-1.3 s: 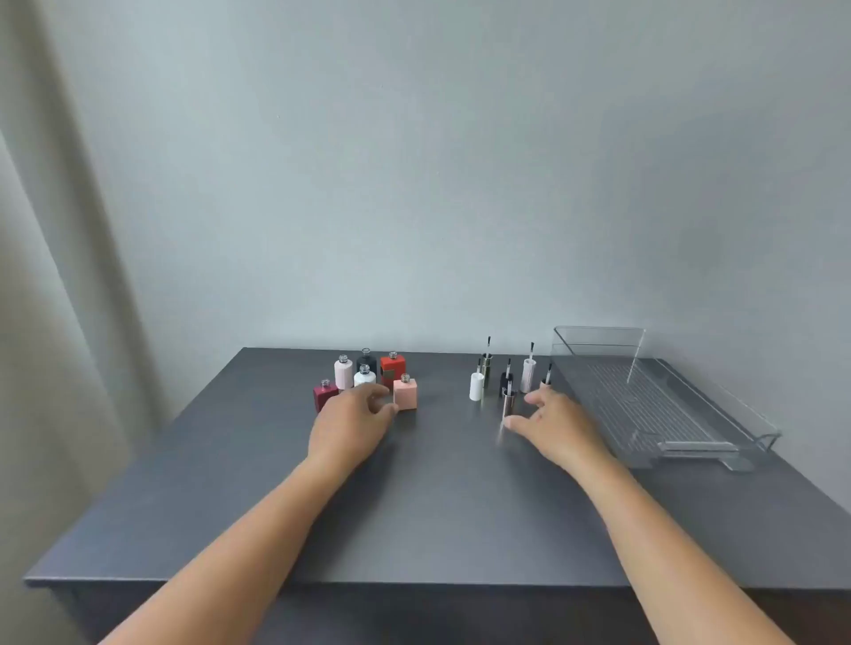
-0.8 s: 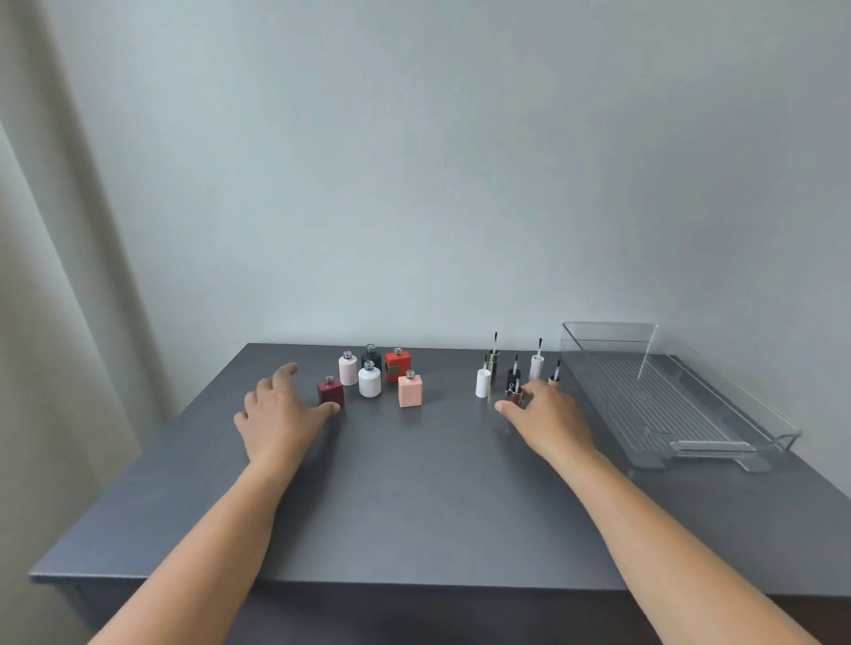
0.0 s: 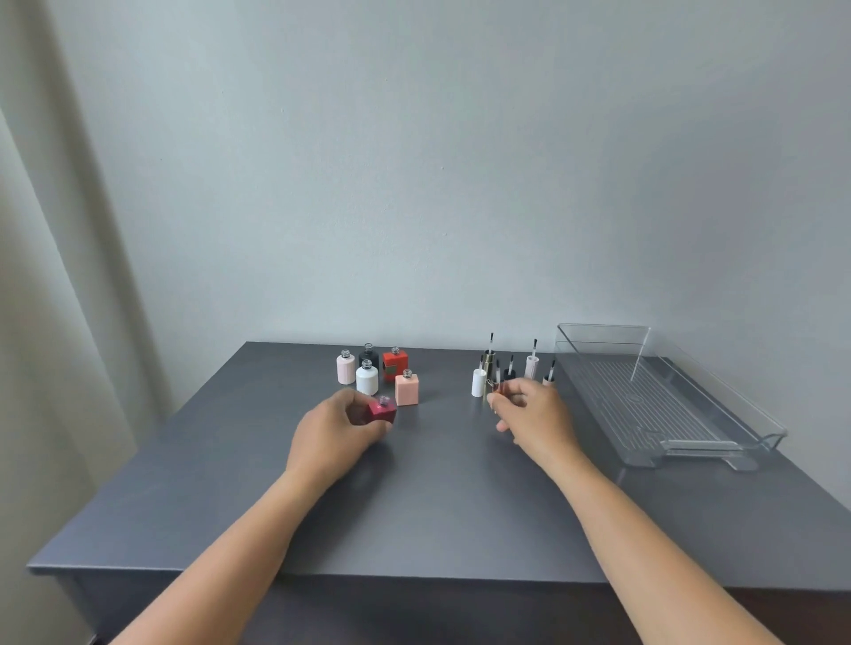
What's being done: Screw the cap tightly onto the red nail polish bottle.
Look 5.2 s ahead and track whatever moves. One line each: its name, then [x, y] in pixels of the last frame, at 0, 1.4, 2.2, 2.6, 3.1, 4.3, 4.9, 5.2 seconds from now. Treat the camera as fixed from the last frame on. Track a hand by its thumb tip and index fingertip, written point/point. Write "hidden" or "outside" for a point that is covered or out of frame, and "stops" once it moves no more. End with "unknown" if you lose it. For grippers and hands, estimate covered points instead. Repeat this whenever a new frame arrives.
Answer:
dark red square nail polish bottle: [382, 410] [430, 411] [435, 411] [436, 412] [431, 409] [436, 415] [438, 422] [442, 423]
rose gold brush cap: [495, 390] [474, 404] [463, 407] [465, 410] [464, 404] [462, 413] [462, 422] [463, 424]
left hand: [383, 424]/[378, 413] [432, 417]/[437, 401] [438, 425]/[443, 408] [437, 426]/[443, 409] [431, 423]/[437, 406] [438, 428]/[442, 405] stops
right hand: [493, 395]/[493, 400] [483, 408]/[473, 392] [473, 393]/[466, 401] [480, 390]/[477, 427] [468, 408]/[470, 390] [475, 402]/[475, 410] [467, 418]/[467, 417] [471, 416]/[470, 424]

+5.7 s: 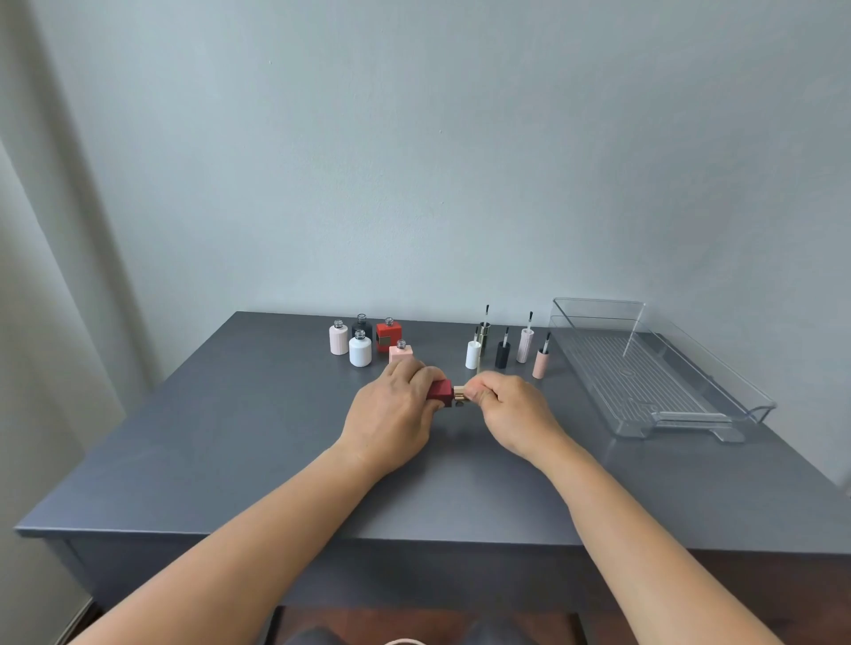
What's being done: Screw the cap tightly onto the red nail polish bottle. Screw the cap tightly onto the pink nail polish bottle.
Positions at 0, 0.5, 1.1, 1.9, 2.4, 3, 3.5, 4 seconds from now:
dark red square nail polish bottle: [441, 392] [434, 396] [418, 395] [425, 401] stops
rose gold brush cap: [460, 395] [460, 382] [417, 368] [424, 372] stops
pink square nail polish bottle: [400, 354] [400, 354] [400, 354] [400, 354] [402, 359] [406, 345] [394, 306] [392, 307]
pink brush cap: [540, 364] [540, 364] [540, 364] [540, 358] [523, 372] [513, 354] [468, 301] [452, 301]
left hand: [439, 399]/[438, 380] [440, 405]/[443, 384] [419, 402]/[415, 391] [430, 412]/[418, 380] [399, 368]/[387, 344] [411, 351]/[400, 342] [400, 317]/[393, 296] [398, 322]/[388, 300]
right hand: [470, 386]/[462, 396] [468, 375]/[458, 367] [497, 373]/[484, 372] [540, 359]/[536, 375] [522, 369]/[519, 379] [510, 349]/[503, 363] [477, 305]/[473, 297] [463, 302]/[460, 296]

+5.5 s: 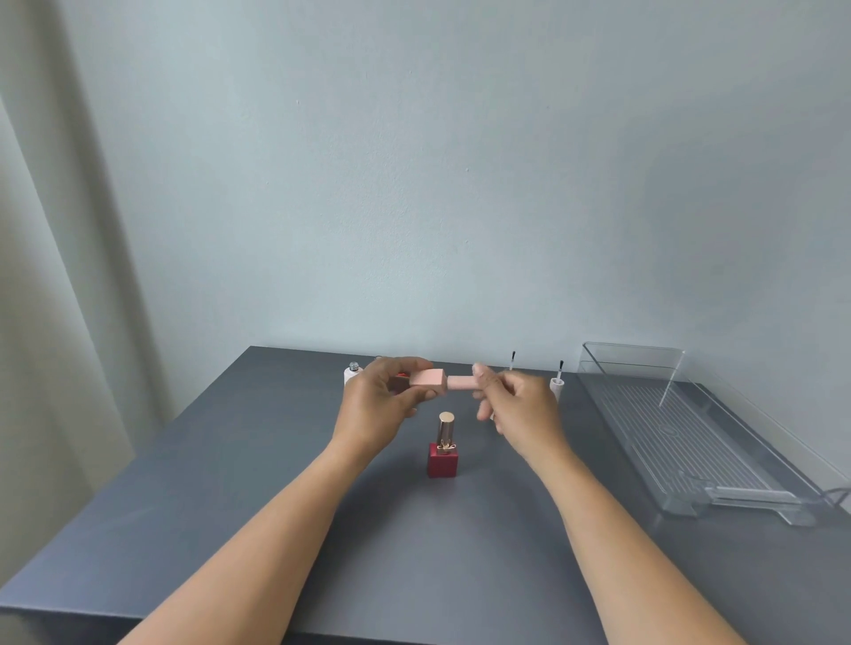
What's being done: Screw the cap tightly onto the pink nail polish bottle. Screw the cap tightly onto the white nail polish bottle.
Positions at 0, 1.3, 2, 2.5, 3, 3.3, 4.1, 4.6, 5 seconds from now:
pink square nail polish bottle: [427, 380] [428, 383] [439, 400] [432, 398] [410, 424] [408, 437] stops
pink brush cap: [463, 383] [465, 386] [465, 405] [461, 393] [416, 396] [409, 405] stops
white round nail polish bottle: [373, 392] [373, 392] [373, 392] [373, 392] [373, 392] [373, 392] [375, 396] [363, 378] [392, 348]
white brush cap: [498, 407] [498, 407] [498, 407] [498, 407] [498, 407] [497, 403] [492, 411] [497, 391] [483, 352]
left hand: [431, 390]/[429, 366] [431, 394]/[431, 365] [435, 406]/[435, 389] [435, 405]/[437, 386] [415, 426]/[408, 414] [401, 440]/[405, 422] [381, 403]/[365, 383] [374, 381]/[356, 377] [404, 367]/[397, 337]
right hand: [480, 363]/[475, 398] [464, 392]/[462, 366] [468, 398]/[460, 411] [461, 390]/[459, 380] [539, 385]/[533, 384] [488, 402]/[498, 396] [486, 406]/[492, 407] [494, 382]/[490, 388] [489, 360]/[486, 346]

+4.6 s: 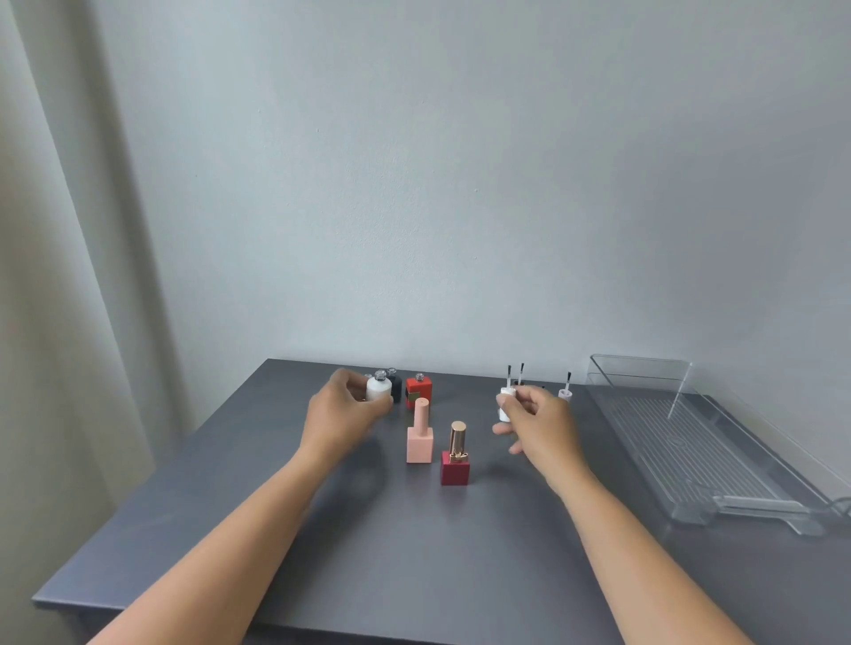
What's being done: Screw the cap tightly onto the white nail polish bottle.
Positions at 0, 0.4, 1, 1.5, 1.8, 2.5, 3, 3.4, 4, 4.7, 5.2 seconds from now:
white round nail polish bottle: [379, 388] [408, 360] [430, 365] [451, 376] [457, 386] [453, 390] [449, 392] [441, 393] [438, 394] [441, 397] [419, 424]
white brush cap: [507, 402] [493, 364] [498, 366] [489, 369] [495, 381] [484, 385] [487, 386] [473, 388] [477, 387] [478, 387] [434, 394]
left hand: [388, 392]/[371, 388] [418, 378]/[411, 350] [432, 386]/[431, 351] [456, 399]/[449, 363] [463, 409]/[455, 372] [458, 410]/[451, 375] [456, 413]/[448, 380] [450, 417]/[441, 382] [447, 417]/[444, 376] [448, 417]/[444, 383] [434, 430]/[429, 407]
right hand: [504, 393]/[500, 399] [499, 371]/[496, 358] [502, 364]/[498, 352] [501, 363]/[495, 353] [500, 345]/[515, 392] [496, 370]/[496, 391] [489, 384]/[484, 373] [481, 371]/[484, 377] [480, 391]/[476, 377] [483, 381]/[477, 388] [545, 369]/[541, 376]

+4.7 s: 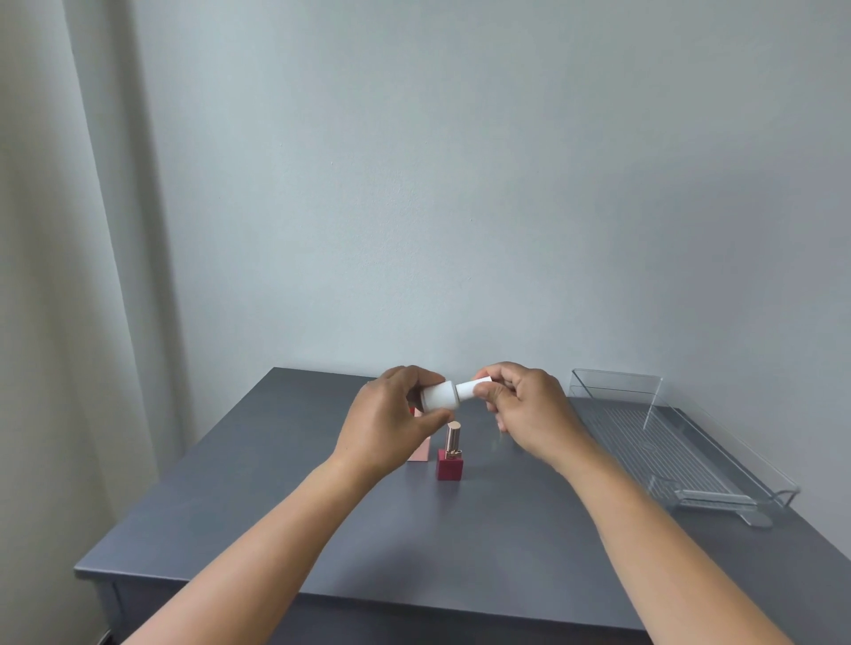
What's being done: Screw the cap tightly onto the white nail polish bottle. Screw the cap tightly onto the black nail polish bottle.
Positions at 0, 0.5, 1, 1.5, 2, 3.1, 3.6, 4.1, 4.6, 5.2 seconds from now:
white round nail polish bottle: [440, 396] [421, 420] [422, 460] [420, 464] stops
white brush cap: [472, 388] [434, 395] [422, 432] stops
black nail polish bottle: hidden [391, 393] [391, 393] [391, 393] [391, 393] [396, 357] [415, 353] [415, 365] [430, 373] [434, 377]
black brush cap: hidden [523, 419] [523, 419] [521, 418] [517, 428] [507, 419] [483, 356] [478, 361] [475, 367] [470, 373]
left hand: [446, 414]/[443, 384] [433, 426]/[429, 406] [429, 466]/[423, 456] [427, 479]/[425, 456] [383, 373]/[376, 372] [406, 366]/[389, 360] [421, 373]/[429, 341] [423, 384]/[422, 355] [437, 392]/[444, 361] [442, 397]/[437, 366]
right hand: [477, 383]/[472, 389] [531, 376]/[527, 382] [523, 424]/[531, 410] [519, 417]/[522, 420] [516, 425]/[522, 436] [501, 413]/[506, 414] [488, 364]/[484, 345] [480, 367]/[471, 351] [482, 371]/[472, 357] [476, 349]/[477, 366]

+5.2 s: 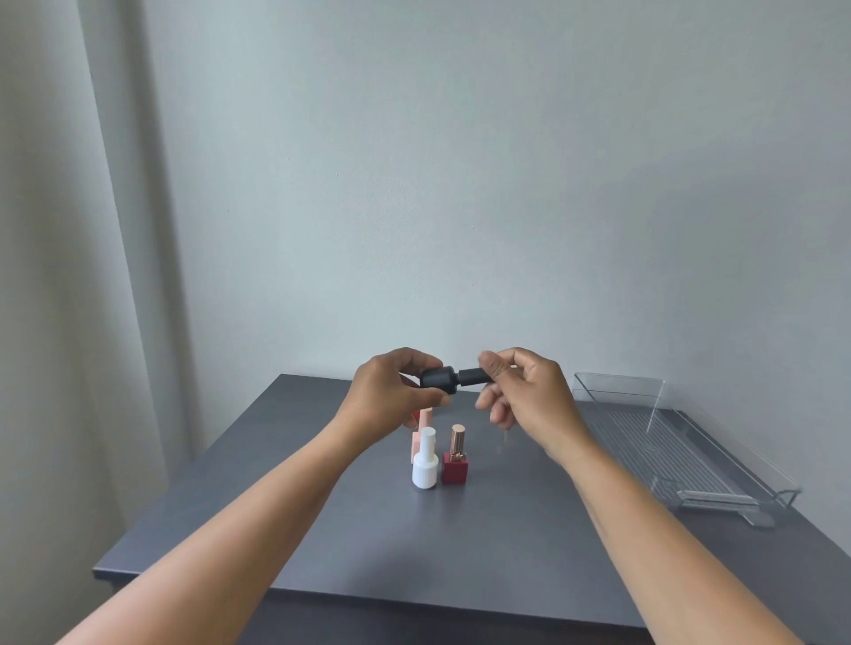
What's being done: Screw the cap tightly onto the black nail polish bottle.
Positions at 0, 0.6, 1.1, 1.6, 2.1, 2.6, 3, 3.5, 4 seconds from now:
black brush cap: [473, 376] [467, 376] [461, 381] [463, 383] [469, 386] [470, 383] [464, 388] stops
right hand: [479, 353]/[480, 370] [482, 341]/[474, 397] [473, 370]/[471, 384] [473, 364]/[477, 371] [481, 359]/[484, 407] [469, 385]/[463, 379] [469, 383]/[460, 381] [471, 385]/[462, 394] [465, 381]/[456, 387]

